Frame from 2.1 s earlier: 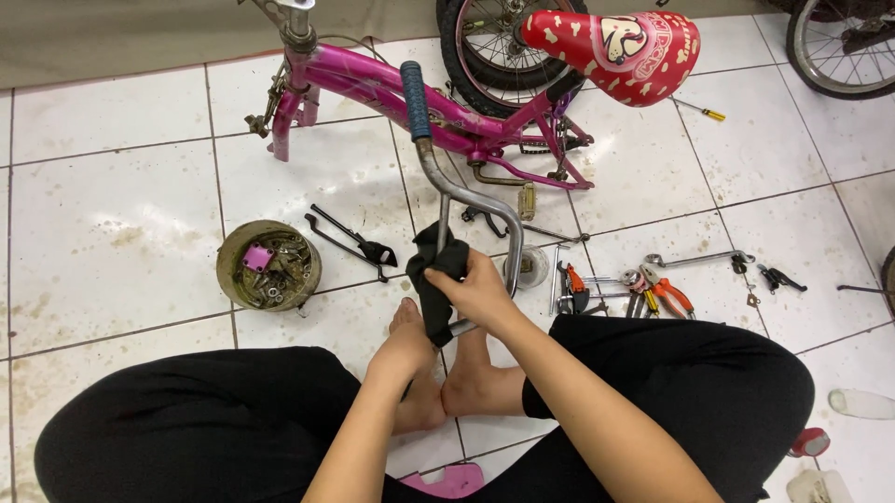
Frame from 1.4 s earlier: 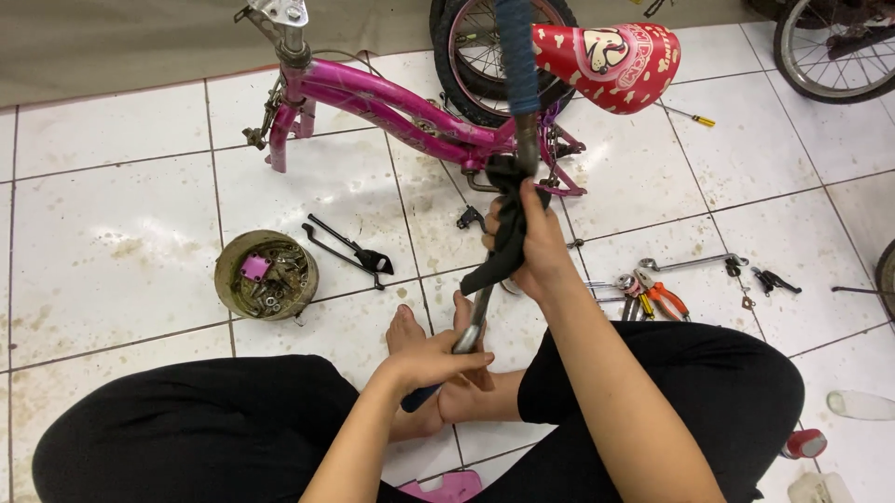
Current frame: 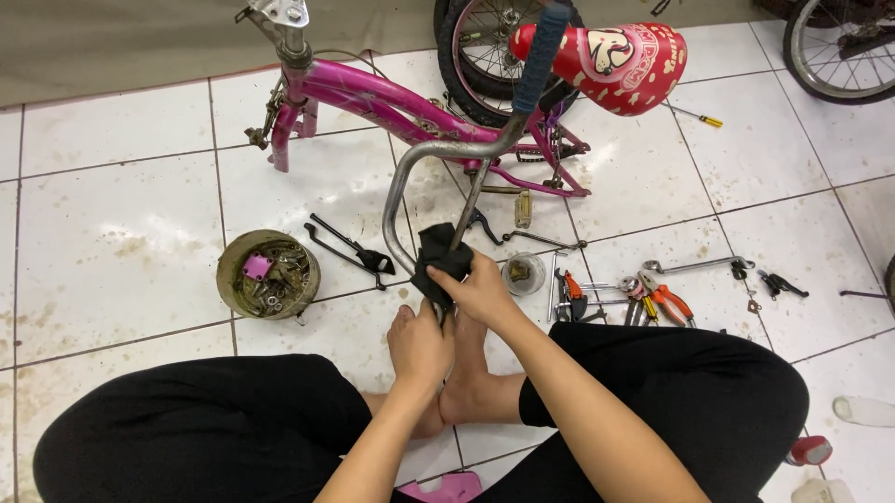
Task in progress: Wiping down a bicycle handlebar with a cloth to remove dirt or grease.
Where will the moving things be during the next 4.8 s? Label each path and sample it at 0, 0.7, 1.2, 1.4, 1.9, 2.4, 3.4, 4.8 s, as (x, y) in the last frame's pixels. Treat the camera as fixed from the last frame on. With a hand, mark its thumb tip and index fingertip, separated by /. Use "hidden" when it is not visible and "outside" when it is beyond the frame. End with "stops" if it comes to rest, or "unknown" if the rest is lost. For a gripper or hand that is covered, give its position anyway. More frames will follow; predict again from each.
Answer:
metal handlebar with blue grips: (392, 231) (437, 241) (402, 270) (412, 264) (401, 259) (429, 287) (431, 256) (421, 249)
black cloth: (439, 263) (536, 217) (505, 242) (472, 239) (469, 217) (431, 246) (420, 252) (439, 265)
left hand: (452, 312)/(432, 307) (480, 325)/(455, 313) (380, 260)/(418, 273) (403, 266)/(414, 302) (407, 272)/(413, 298) (403, 285)/(429, 321) (406, 276)/(430, 313) (432, 296)/(433, 315)
right hand: (431, 273)/(440, 259) (559, 180)/(545, 190) (523, 212)/(506, 222) (477, 218)/(471, 225) (459, 245)/(464, 214) (442, 275)/(421, 256) (457, 249)/(439, 242) (440, 247)/(435, 255)

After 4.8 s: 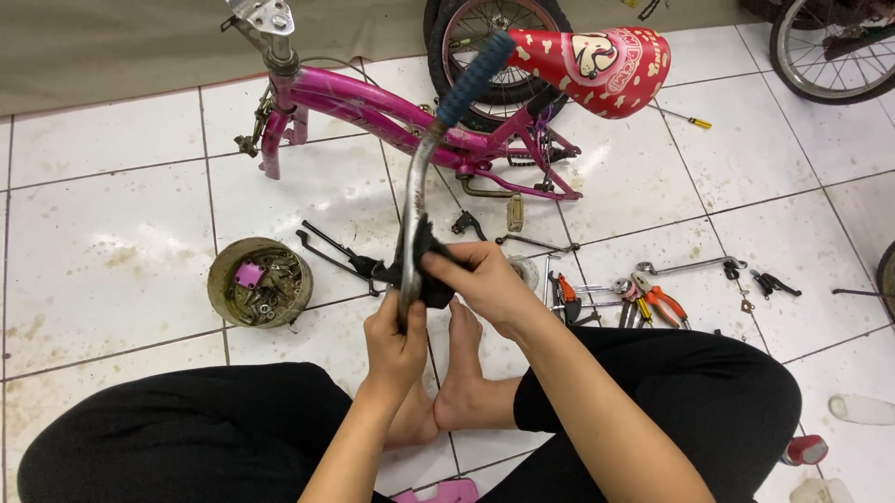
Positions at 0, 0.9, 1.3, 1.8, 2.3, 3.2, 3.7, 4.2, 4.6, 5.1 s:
metal handlebar with blue grips: (410, 251) (406, 270) (399, 237) (455, 271) (448, 275) (423, 261) (422, 259) (417, 275) (412, 275) (400, 257)
black cloth: (428, 268) (407, 229) (380, 280) (466, 221) (490, 182) (448, 262) (459, 262) (446, 267) (431, 291) (411, 289)
left hand: (421, 299)/(423, 318) (390, 307)/(422, 320) (390, 298)/(419, 316) (440, 328)/(442, 334) (449, 341)/(420, 347) (421, 335)/(420, 330) (403, 283)/(393, 304) (404, 294)/(380, 294) (404, 293)/(379, 293) (385, 278)/(373, 308)
right hand: (428, 249)/(424, 257) (422, 268)/(399, 243) (398, 303)/(387, 292) (479, 211)/(471, 200) (521, 197)/(522, 200) (459, 224)/(465, 200) (480, 245)/(465, 228) (475, 259)/(454, 229) (457, 286)/(436, 280) (421, 304)/(416, 273)

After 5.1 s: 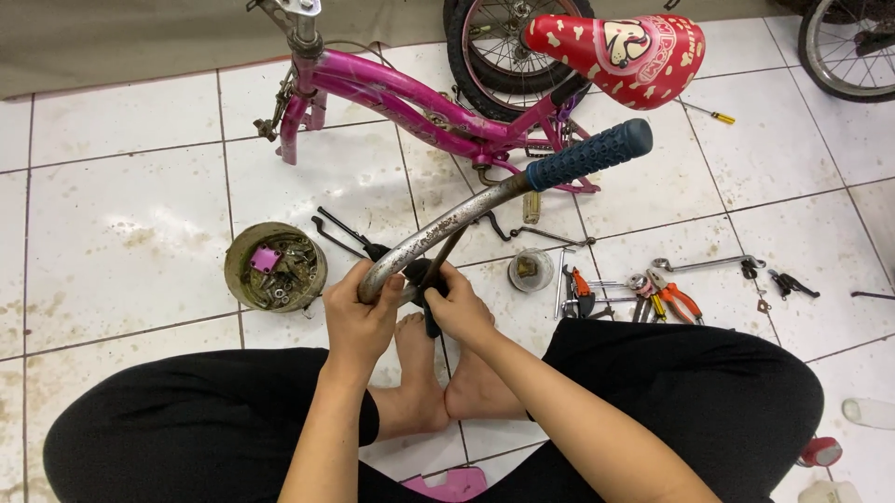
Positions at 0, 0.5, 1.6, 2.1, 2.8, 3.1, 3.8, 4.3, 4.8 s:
metal handlebar with blue grips: (417, 246) (425, 246) (430, 263) (423, 254) (428, 237) (429, 233) (457, 241) (433, 239) (460, 257)
black cloth: (424, 279) (427, 292) (422, 315) (425, 302) (471, 237) (470, 238) (548, 187) (523, 213) (540, 196)
left hand: (402, 266)/(388, 296) (417, 271)/(396, 301) (411, 290)/(395, 311) (411, 278)/(394, 303) (410, 262)/(401, 291) (410, 265)/(402, 292) (442, 290)/(439, 304) (427, 283)/(419, 304) (440, 287)/(416, 318)
right hand: (433, 295)/(428, 264) (426, 309)/(423, 287) (429, 327)/(426, 306) (423, 318)/(422, 297) (455, 262)/(450, 226) (467, 261)/(458, 223) (521, 198)/(568, 134) (524, 202)/(514, 176) (584, 184)/(541, 179)

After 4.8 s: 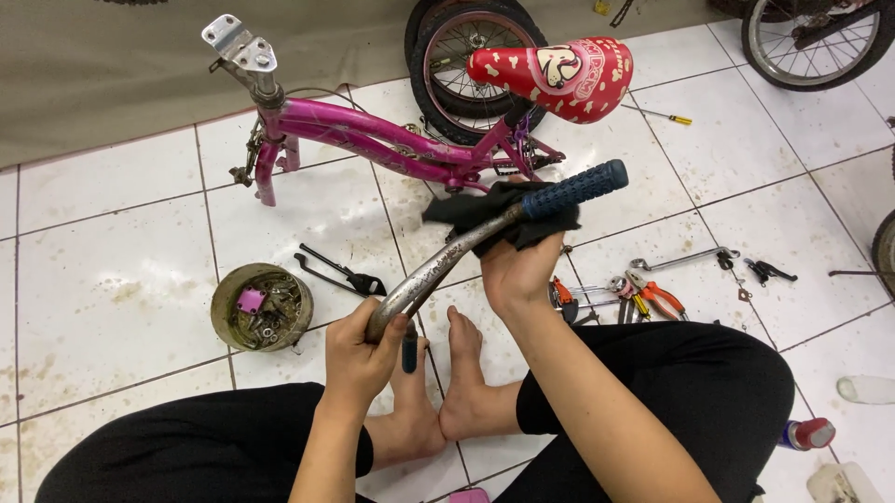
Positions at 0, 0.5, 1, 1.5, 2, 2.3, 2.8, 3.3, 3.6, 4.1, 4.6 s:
metal handlebar with blue grips: (427, 277) (412, 268) (401, 268) (413, 264) (415, 259) (405, 253) (411, 259) (405, 256) (391, 250) (374, 242) (404, 254)
black cloth: (496, 212) (484, 218) (477, 230) (473, 248) (484, 218) (477, 218) (473, 234) (468, 233) (459, 224) (428, 243) (425, 251)
left hand: (408, 307)/(390, 339) (386, 294)/(378, 315) (369, 280)/(361, 303) (383, 283)/(374, 309) (390, 282)/(384, 312) (368, 281)/(372, 306) (379, 280)/(377, 305) (371, 277)/(373, 304) (352, 273)/(361, 302) (353, 277)/(359, 316) (394, 287)/(382, 329)
right hand: (535, 197)/(495, 196) (520, 200)/(486, 196) (496, 212)/(475, 222) (474, 215)/(444, 218) (473, 207)/(454, 214) (488, 204)/(474, 215) (481, 206)/(473, 223) (478, 207)/(460, 223) (484, 207)/(459, 205) (429, 246)/(432, 215) (428, 266)/(427, 224)

